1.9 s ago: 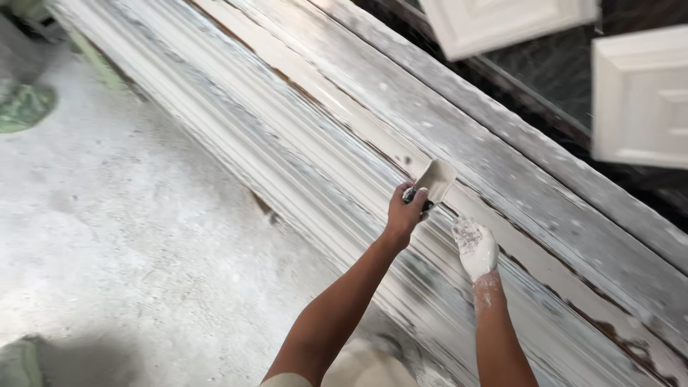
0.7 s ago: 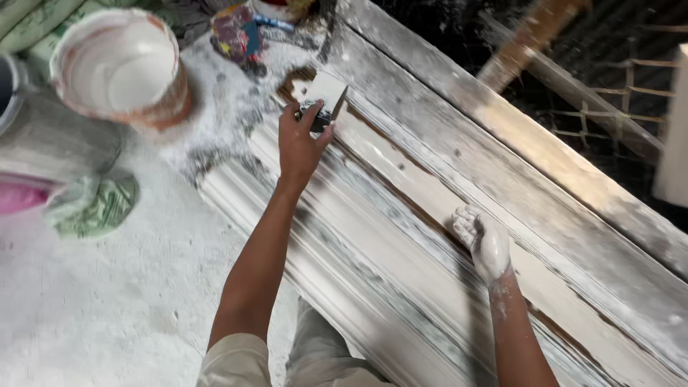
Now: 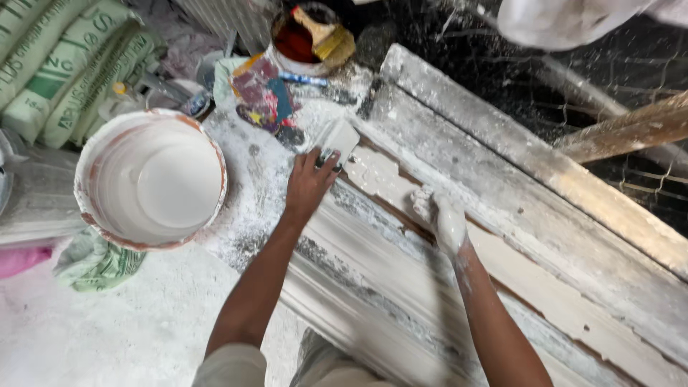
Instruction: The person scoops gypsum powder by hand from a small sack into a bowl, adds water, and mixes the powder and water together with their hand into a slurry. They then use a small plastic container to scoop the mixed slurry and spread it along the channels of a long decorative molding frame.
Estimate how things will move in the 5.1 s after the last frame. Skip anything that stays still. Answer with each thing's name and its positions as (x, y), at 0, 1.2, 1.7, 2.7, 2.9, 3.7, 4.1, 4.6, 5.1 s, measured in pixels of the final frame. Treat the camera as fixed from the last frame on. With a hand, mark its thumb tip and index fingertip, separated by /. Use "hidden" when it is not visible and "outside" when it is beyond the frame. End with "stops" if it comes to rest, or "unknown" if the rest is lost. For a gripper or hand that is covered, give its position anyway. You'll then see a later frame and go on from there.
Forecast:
small plastic scoop container: (339, 142) (247, 179) stops
left hand: (336, 175)/(339, 153) (266, 223)/(246, 224) (360, 155)/(325, 144) (607, 343)/(569, 320) (666, 380)/(630, 361) outside outside outside outside
right hand: (438, 193)/(424, 189) (379, 116)/(362, 118) (357, 151)/(346, 139) (616, 335)/(590, 313) (673, 380)/(645, 356) outside outside outside outside

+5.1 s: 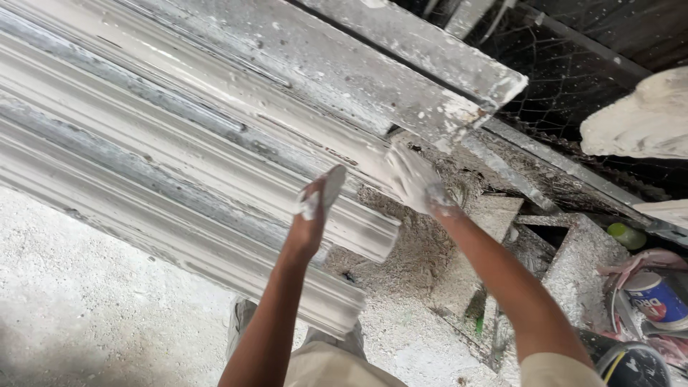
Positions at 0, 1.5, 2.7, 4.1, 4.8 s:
left hand: (317, 179)/(335, 168) outside outside outside outside
right hand: (392, 178)/(391, 152) outside outside outside outside

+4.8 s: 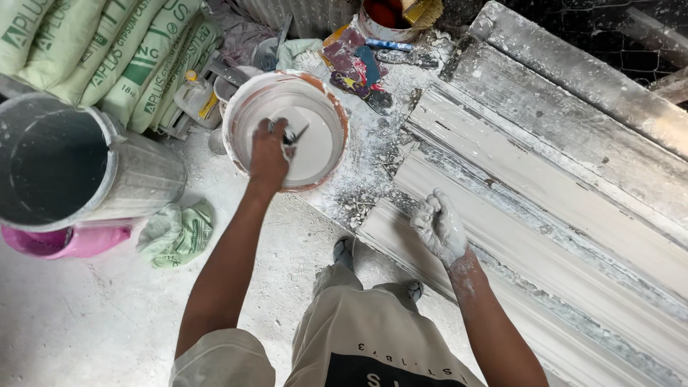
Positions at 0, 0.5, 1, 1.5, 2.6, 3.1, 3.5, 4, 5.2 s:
small plastic scoop container: (292, 138) (312, 146) (323, 118) (429, 111) (444, 118) (564, 180) outside outside outside
left hand: (290, 148)/(285, 116) (294, 148)/(295, 137) (297, 128)/(302, 112) (404, 111)/(406, 99) (428, 110)/(431, 92) (546, 171)/(559, 154) (682, 253)/outside outside outside
right hand: (438, 190)/(441, 210) (457, 212)/(457, 229) (478, 217)/(478, 236) (550, 241)/(548, 259) (572, 259)/(567, 274) (635, 344)/(629, 364) outside outside outside

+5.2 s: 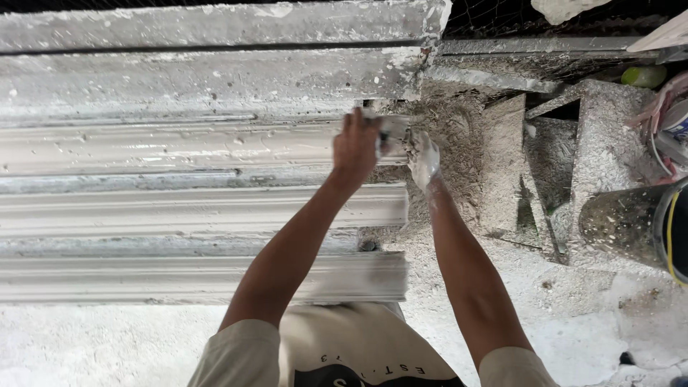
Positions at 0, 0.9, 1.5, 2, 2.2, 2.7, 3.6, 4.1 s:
small plastic scoop container: (389, 129) (298, 113) (46, 108) outside outside outside outside outside
left hand: (380, 139)/(381, 119) (313, 127)/(300, 103) (111, 137)/(84, 114) outside outside outside outside outside
right hand: (422, 123)/(414, 127) (452, 123)/(441, 121) (247, 109)/(242, 115) (38, 109)/(25, 113) (3, 95)/outside outside outside outside

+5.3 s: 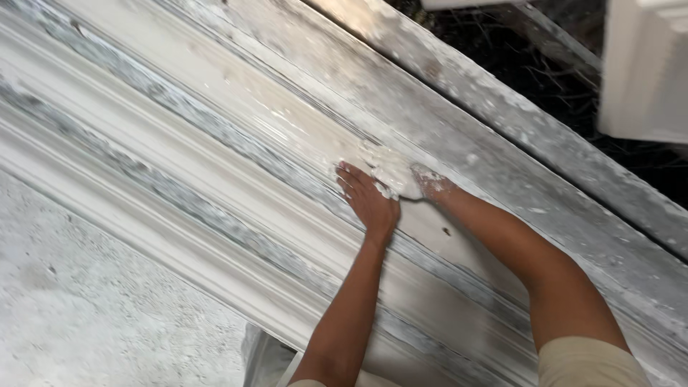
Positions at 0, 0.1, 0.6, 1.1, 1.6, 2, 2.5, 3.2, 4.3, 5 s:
long decorative molding frame: (344, 151) (344, 151) (344, 151) (344, 151) (344, 151) (344, 151) (344, 151) (344, 151) outside outside
left hand: (394, 184)/(346, 167) (424, 196)/(372, 183) (544, 275)/(502, 262) (654, 350)/(620, 339) outside outside outside outside outside outside
right hand: (391, 169)/(375, 150) (410, 185)/(393, 166) (545, 273)/(523, 250) outside/(668, 343) outside outside outside outside outside/(686, 364) outside/(687, 364)

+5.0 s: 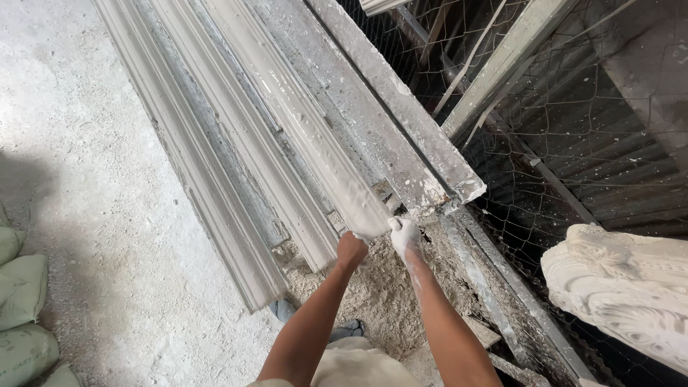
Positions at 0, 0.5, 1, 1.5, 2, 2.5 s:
long decorative molding frame: (286, 97) (287, 97) (293, 105) (307, 159) (307, 159) hidden
left hand: (364, 234)/(363, 237) (364, 234)/(361, 236) (363, 241)/(361, 242) (359, 315)/(363, 299) outside outside
right hand: (390, 215)/(390, 221) (387, 212)/(389, 216) (388, 213)/(393, 230) (433, 351)/(429, 341) outside outside

